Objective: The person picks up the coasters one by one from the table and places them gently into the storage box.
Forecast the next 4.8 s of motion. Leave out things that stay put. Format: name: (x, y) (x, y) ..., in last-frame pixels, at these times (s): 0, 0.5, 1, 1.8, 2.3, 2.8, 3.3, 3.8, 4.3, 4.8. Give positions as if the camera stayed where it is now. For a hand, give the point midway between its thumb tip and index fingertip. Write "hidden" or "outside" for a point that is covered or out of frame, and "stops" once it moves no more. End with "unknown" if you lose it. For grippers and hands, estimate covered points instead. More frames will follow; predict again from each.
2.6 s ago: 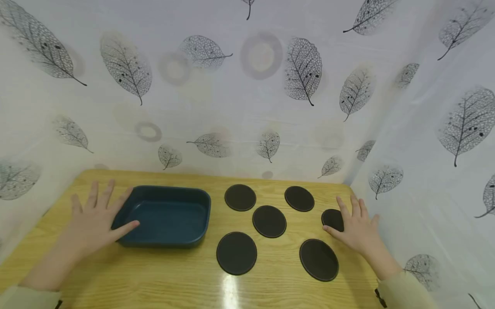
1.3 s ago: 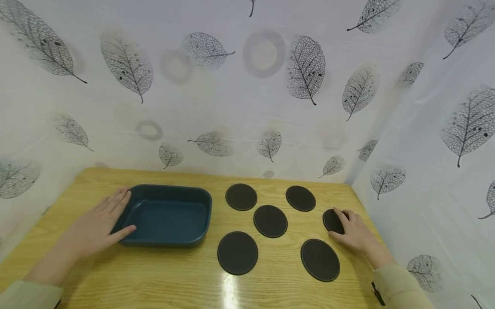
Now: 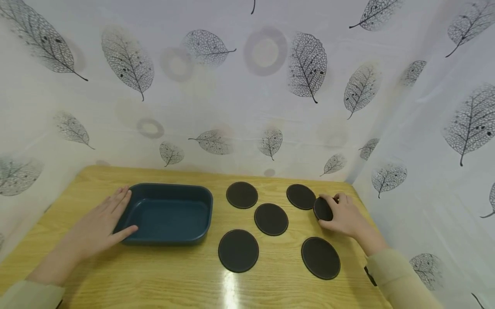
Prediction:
round black coaster: (326, 209) (299, 198) (265, 191) (202, 189) (178, 204) (179, 213) (181, 220) stops
right hand: (320, 208) (293, 198) (258, 191) (195, 193) (170, 208) (169, 216) (173, 213) (190, 203) (221, 193) (248, 188)

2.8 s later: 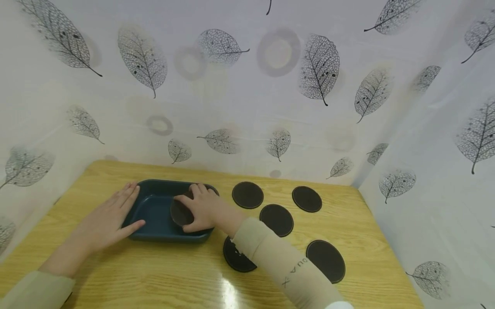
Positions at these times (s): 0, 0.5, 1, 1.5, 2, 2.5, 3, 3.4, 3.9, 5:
right hand: (177, 213) (181, 210) (198, 201) (228, 192) (255, 188) (277, 186) (288, 190) (293, 193) stops

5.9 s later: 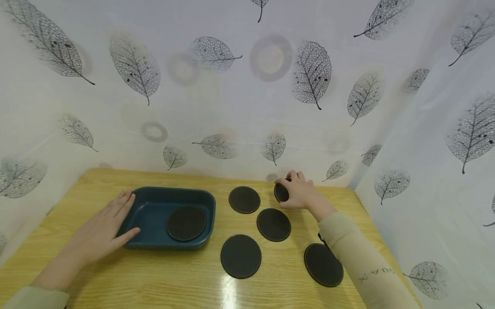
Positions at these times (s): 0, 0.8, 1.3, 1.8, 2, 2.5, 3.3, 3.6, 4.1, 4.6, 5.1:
round black coaster: (286, 191) (253, 192) (224, 198) (197, 205) (189, 209) (182, 217) (185, 222) stops
right hand: (277, 192) (243, 198) (213, 205) (187, 212) (179, 216) (170, 222) (173, 220) (182, 212) (204, 200) (221, 194) (230, 197)

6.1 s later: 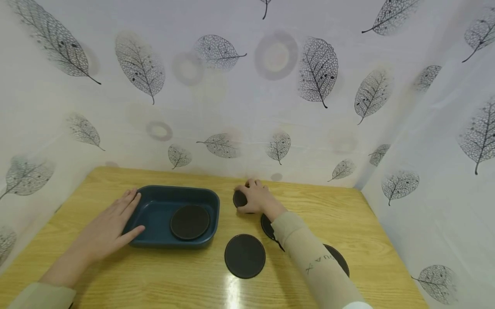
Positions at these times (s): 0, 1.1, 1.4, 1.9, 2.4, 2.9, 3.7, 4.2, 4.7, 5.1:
round black coaster: (247, 199) (244, 190) (235, 189) (217, 192) (199, 201) (188, 211) (184, 217) (187, 222) stops
right hand: (235, 199) (233, 191) (225, 191) (207, 196) (189, 206) (177, 217) (172, 222) (174, 221) (184, 225) (196, 233)

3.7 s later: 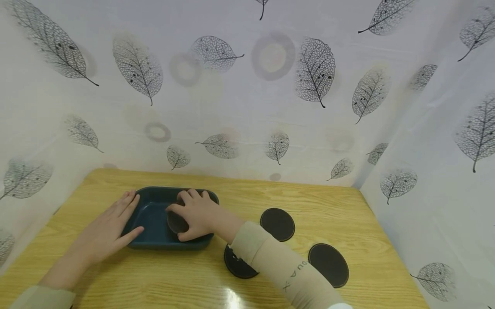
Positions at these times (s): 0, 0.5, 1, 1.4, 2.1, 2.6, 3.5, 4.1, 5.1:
round black coaster: (244, 257) (244, 257) (244, 257) (244, 257) (244, 257) (244, 257) (243, 256) (243, 256) (245, 235)
right hand: (171, 223) (173, 222) (183, 226) (195, 234) (218, 250) (228, 263) (229, 266) (231, 266) (232, 242)

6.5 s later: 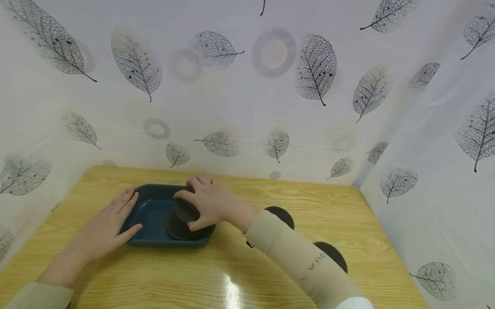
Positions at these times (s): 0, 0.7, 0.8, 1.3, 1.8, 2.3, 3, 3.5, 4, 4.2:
round black coaster: (192, 204) (185, 212) (184, 213) (186, 218) stops
right hand: (181, 212) (172, 215) (171, 216) (173, 215) (184, 214) (205, 212) (239, 211) (257, 215) (264, 223) (264, 225)

